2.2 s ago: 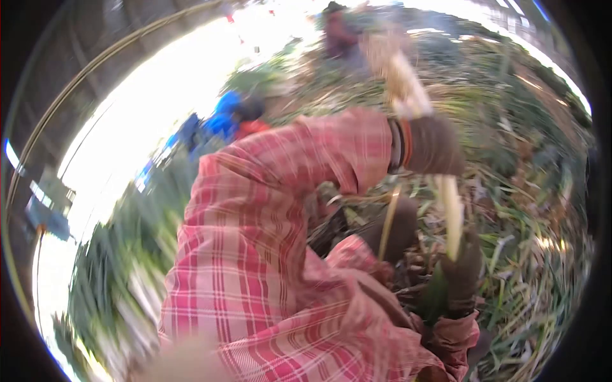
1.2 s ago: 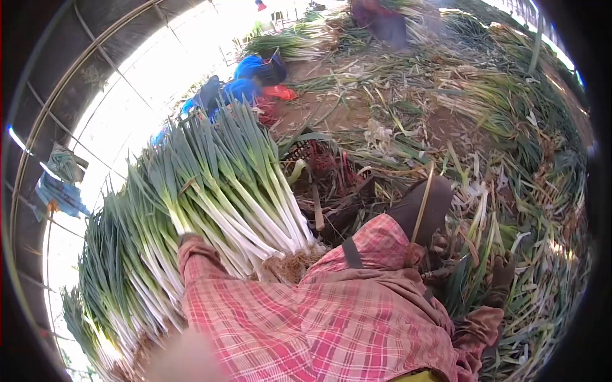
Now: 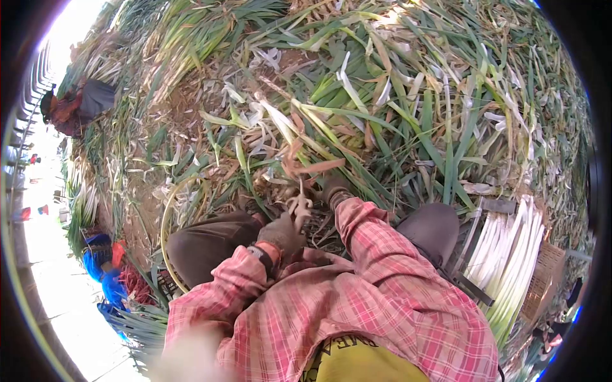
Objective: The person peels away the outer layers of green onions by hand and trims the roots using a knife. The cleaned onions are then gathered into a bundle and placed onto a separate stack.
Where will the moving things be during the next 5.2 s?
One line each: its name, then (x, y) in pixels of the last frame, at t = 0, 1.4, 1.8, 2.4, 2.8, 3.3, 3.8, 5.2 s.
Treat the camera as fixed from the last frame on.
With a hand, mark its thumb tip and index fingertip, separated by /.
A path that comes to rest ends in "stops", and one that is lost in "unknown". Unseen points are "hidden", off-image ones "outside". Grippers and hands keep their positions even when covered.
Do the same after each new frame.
bunch of green onions with roots: (301, 143) (309, 179) (304, 171) (304, 182) (304, 191) (301, 202) (304, 204) (310, 115)
metal air gun tool with yellow hose: (301, 202) (275, 139) (281, 174) (279, 177) (278, 181) (268, 195) (271, 199) (296, 159)
left hand: (304, 235)/(285, 217) (282, 150)/(282, 136) (294, 192)/(274, 184) (290, 201)/(274, 187) (286, 203)/(275, 190) (281, 212)/(273, 189) (284, 217)/(272, 203) (303, 183)/(289, 170)
right hand: (318, 192)/(328, 173) (341, 230)/(351, 222) (318, 212)/(324, 202) (312, 220)/(316, 212) (313, 232)/(319, 222) (313, 241)/(319, 229) (322, 239)/(326, 231) (322, 140)/(335, 132)

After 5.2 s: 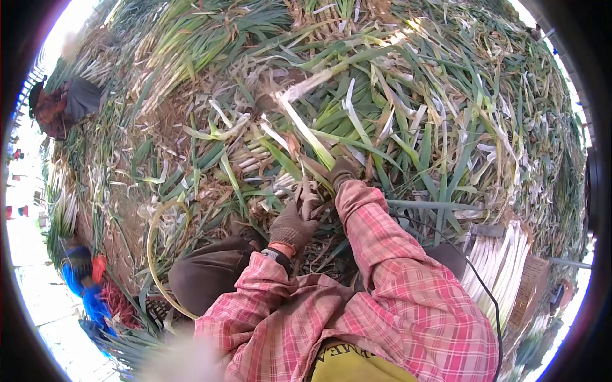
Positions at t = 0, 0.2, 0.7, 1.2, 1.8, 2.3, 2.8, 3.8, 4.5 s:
bunch of green onions with roots: (314, 143) (321, 149) (352, 183) (355, 181) (356, 180) (355, 182) (424, 169) (323, 179) (329, 187)
metal air gun tool with yellow hose: (306, 194) (299, 195) (328, 193) (327, 178) (312, 139) (328, 180) (304, 223) (288, 180) (322, 237)
left hand: (314, 219)/(297, 205) (311, 222)/(291, 206) (334, 217)/(318, 203) (332, 201)/(320, 185) (317, 158)/(303, 148) (324, 206)/(313, 188) (311, 254)/(297, 234) (294, 202)/(278, 188) (306, 263)/(301, 243)
right hand: (325, 170)/(338, 162) (333, 184)/(342, 170) (363, 215)/(362, 209) (368, 216)/(365, 214) (370, 217)/(366, 214) (367, 217)/(362, 214) (415, 185)/(413, 177) (336, 217)/(342, 205) (341, 217)/(347, 206)

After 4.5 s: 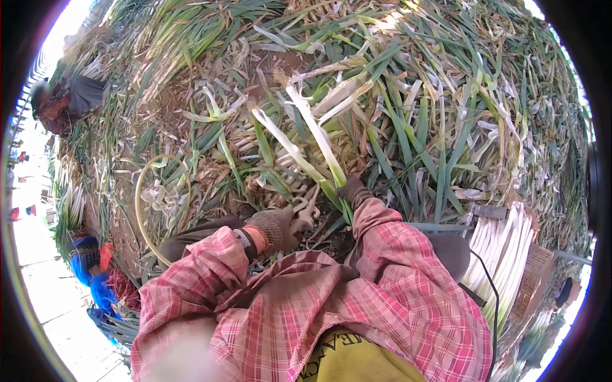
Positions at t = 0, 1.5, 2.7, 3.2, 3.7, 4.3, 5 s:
bunch of green onions with roots: (323, 162) (313, 157) (306, 141) (290, 174) (309, 244) (324, 209) (360, 253)
left hand: (293, 235)/(288, 215) (284, 161)/(282, 160) (332, 218)/(323, 197) (315, 225)/(306, 210) (327, 252)/(310, 229) (328, 259)/(314, 236) (343, 286)/(341, 259)
right hand: (336, 193)/(342, 182) (328, 208)/(322, 189) outside (517, 83)/(519, 64) (330, 257)/(391, 185) unknown

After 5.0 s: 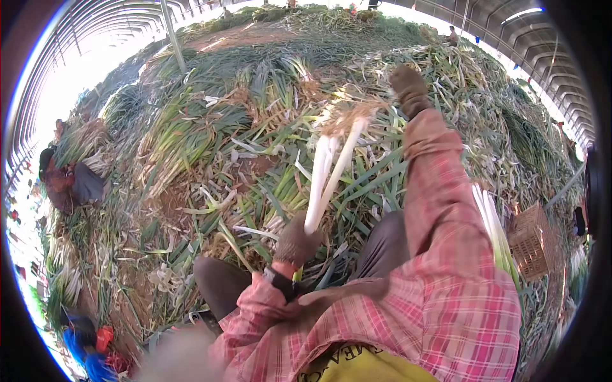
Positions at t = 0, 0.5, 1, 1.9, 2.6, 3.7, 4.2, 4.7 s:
bunch of green onions with roots: (318, 202) (308, 203) (249, 129) (169, 297) outside hidden hidden hidden
left hand: (318, 227)/(311, 214) (316, 240)/(310, 232) (284, 152)/(282, 149) (167, 308)/(159, 300) outside (233, 243)/(235, 237) (255, 210)/(252, 208) (255, 221)/(249, 222)
right hand: (384, 78)/(388, 75) (339, 132)/(339, 123) (300, 219)/(293, 171) (206, 227)/(183, 219) (297, 152)/(290, 126) (329, 217)/(332, 208) (323, 196)/(328, 190) (322, 205)/(327, 199)

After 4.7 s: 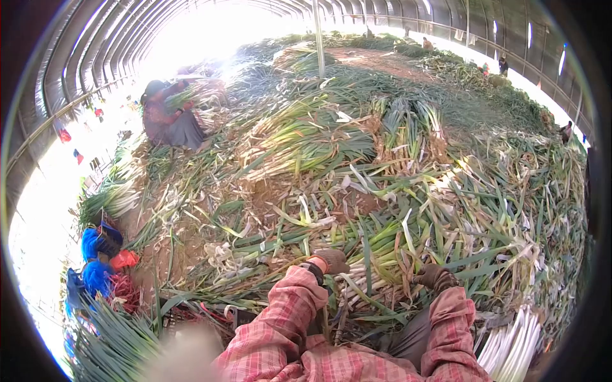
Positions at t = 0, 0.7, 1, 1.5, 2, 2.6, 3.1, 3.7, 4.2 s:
metal air gun tool with yellow hose: (341, 315) (341, 315) (341, 315) (341, 315) (341, 315) (341, 315) (341, 315) (322, 296) (273, 289)
left hand: (347, 269)/(339, 264) (346, 270)/(338, 265) (347, 270)/(339, 265) (345, 268)/(341, 265) (346, 272)/(340, 269) (350, 281)/(344, 274) (353, 346)/(344, 340) (315, 306)/(305, 296) (273, 325)/(274, 314)
right hand: (412, 281)/(418, 276) (412, 282)/(419, 279) (412, 282)/(418, 280) (411, 281)/(420, 277) (413, 281)/(416, 268) (418, 283)/(423, 273) (428, 285)/(434, 283) (432, 289)/(435, 287) (440, 291)/(442, 293)

